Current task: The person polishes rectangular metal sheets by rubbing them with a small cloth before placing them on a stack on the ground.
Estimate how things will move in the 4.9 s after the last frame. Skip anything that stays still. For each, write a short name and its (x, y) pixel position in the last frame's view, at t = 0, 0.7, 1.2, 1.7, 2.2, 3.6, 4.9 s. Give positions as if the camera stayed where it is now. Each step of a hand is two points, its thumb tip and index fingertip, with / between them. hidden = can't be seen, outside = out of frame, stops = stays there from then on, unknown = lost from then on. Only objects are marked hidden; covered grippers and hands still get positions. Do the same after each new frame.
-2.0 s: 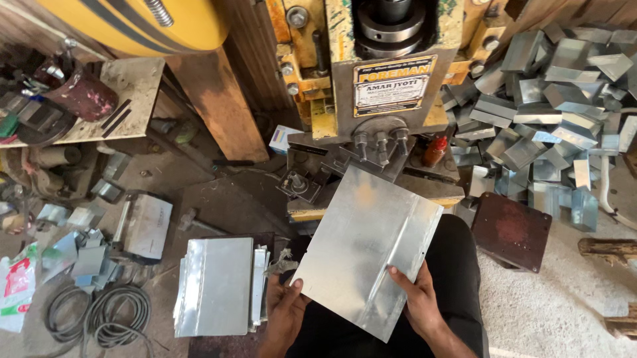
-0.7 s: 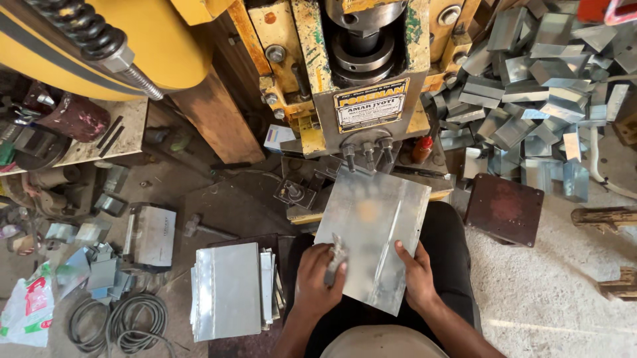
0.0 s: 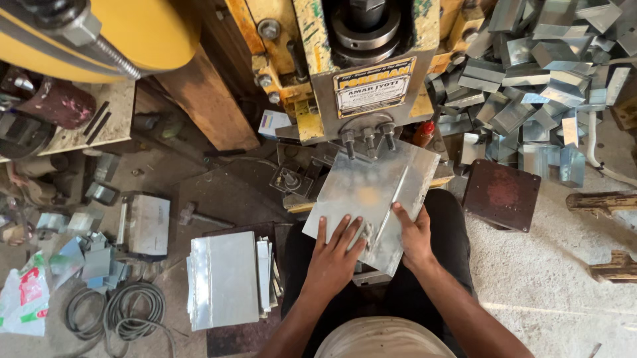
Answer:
rectangular metal sheet: (373, 204) (372, 203) (368, 242) (370, 209) (373, 204) (377, 196) (369, 201)
left hand: (354, 250)/(361, 240) (359, 234)/(361, 232) (353, 279)/(350, 263) (361, 229)/(349, 213) (361, 225)/(353, 210) (367, 275)/(365, 242) (354, 228)/(348, 215)
right hand: (396, 206)/(398, 199) (399, 205)/(398, 196) (407, 250)/(406, 235) (408, 197)/(410, 182) (410, 194)/(411, 180) (406, 205)/(403, 197) (407, 197)/(407, 182)

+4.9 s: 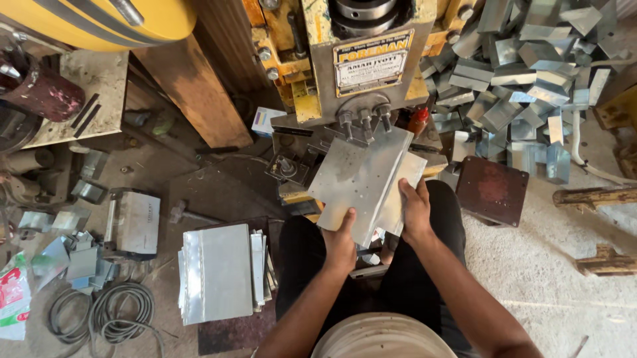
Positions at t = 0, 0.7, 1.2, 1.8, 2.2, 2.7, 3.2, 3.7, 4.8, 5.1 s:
rectangular metal sheet: (366, 187) (362, 182) (452, 186) (516, 265) (499, 273) (499, 287) (515, 269) (478, 247) stops
rectangular metal sheet: (217, 272) (217, 272) (217, 272) (217, 272) (227, 257) (228, 259) (223, 244) (269, 220) (360, 179) (361, 180)
left hand: (352, 213)/(346, 202) (355, 217)/(348, 202) (265, 234)/(232, 227) (247, 241)/(200, 241) (237, 248)/(188, 250) (230, 251)/(175, 254) (204, 239)/(165, 234) (250, 227)/(227, 221) (360, 250)/(350, 221) (354, 209)/(357, 202)
right hand: (403, 182)/(403, 169) (403, 186)/(399, 175) (474, 210)/(474, 204) (526, 261)/(537, 259) (517, 267)/(513, 270) (512, 276)/(506, 282) (541, 266)/(535, 272) (510, 216)/(509, 211) (386, 197)/(393, 187) (387, 195)/(394, 182)

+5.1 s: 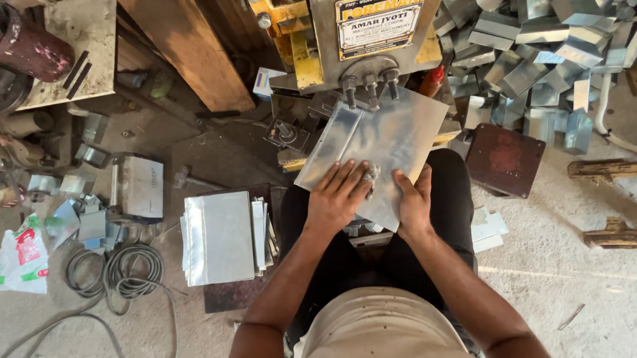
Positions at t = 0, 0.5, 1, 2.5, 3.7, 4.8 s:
rectangular metal sheet: (373, 154) (370, 191) (368, 162) (382, 152) (373, 146) (546, 176)
left hand: (365, 184)/(368, 176) (345, 236)/(348, 226) (354, 182)/(342, 166) (364, 191)/(367, 180) (354, 178)/(348, 167) (234, 216)/(188, 221)
right hand: (400, 170)/(408, 157) (396, 217)/(400, 202) (399, 158)/(402, 144) (403, 159)/(402, 149) (407, 148)/(404, 140) (572, 198)/(608, 192)

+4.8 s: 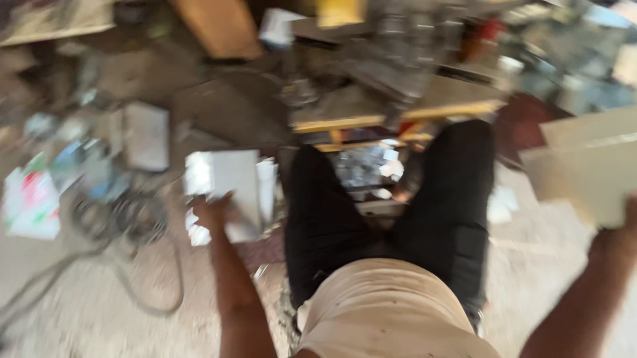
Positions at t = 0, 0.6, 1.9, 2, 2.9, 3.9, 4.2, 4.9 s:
rectangular metal sheet: (587, 167) (535, 250) (517, 217) stops
rectangular metal sheet: (225, 194) (271, 194) (231, 201) (231, 196) (220, 193) (429, 160) (432, 134) (397, 170)
small grey cloth: hidden hidden (223, 200) (201, 207) (180, 202) (332, 147) (407, 168) hidden
left hand: (238, 185)/(189, 187) (264, 185)/(225, 184) (259, 211)/(216, 198) (247, 209)/(202, 201) (222, 205)/(176, 197) (373, 180)/(353, 145) (402, 212)/(402, 175) (369, 220)/(361, 203)
right hand: (618, 200)/outside (558, 246)/(564, 248) unknown

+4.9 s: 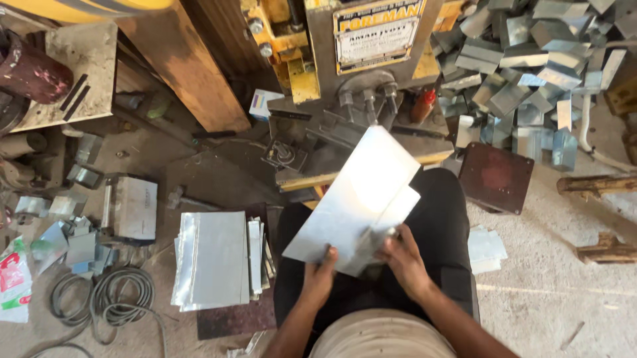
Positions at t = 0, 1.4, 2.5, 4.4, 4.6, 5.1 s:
rectangular metal sheet: (353, 202) (389, 203) (372, 183) (542, 199) (535, 253) (504, 269)
rectangular metal sheet: (212, 259) (212, 259) (212, 259) (212, 259) (268, 207) (309, 210)
small grey cloth: hidden (366, 267) (372, 219) hidden hidden hidden
left hand: (340, 252)/(332, 237) (354, 312)/(374, 265) (363, 236)/(359, 228) (234, 231)/(183, 234) (232, 229)/(181, 234) (200, 233)/(182, 237)
right hand: (393, 237)/(389, 224) (413, 222)/(422, 217) (427, 194)/(396, 185) (539, 206)/(550, 198) (538, 218)/(529, 229) (522, 256)/(523, 256)

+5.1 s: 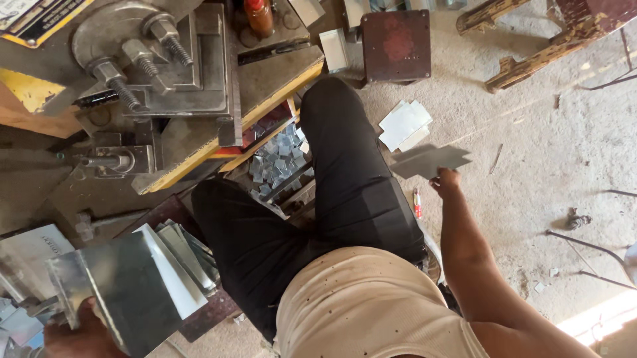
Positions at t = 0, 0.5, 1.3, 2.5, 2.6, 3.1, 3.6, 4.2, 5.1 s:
rectangular metal sheet: (430, 161) (409, 140) stops
rectangular metal sheet: (117, 296) (138, 286) (141, 329) (196, 290) (166, 290) (130, 275) (97, 274) (156, 346) (128, 249)
small grey cloth: hidden hidden (106, 215) (246, 268) hidden hidden hidden hidden hidden
left hand: (90, 308)/(69, 326) (85, 324)/(73, 333) (175, 221)/(105, 221) (249, 278)/(242, 264) (236, 270)/(234, 254) (221, 228)/(210, 202) (219, 201)/(198, 185) (224, 320)/(226, 258) (234, 260)/(210, 235)
right hand: (433, 155)/(435, 153) (462, 141)/(469, 133) (286, 220)/(282, 201) (301, 187)/(281, 178) (293, 209)/(290, 198) (255, 166)/(255, 146) (301, 138)/(303, 114) (273, 193)/(273, 186) (253, 146)/(249, 122)

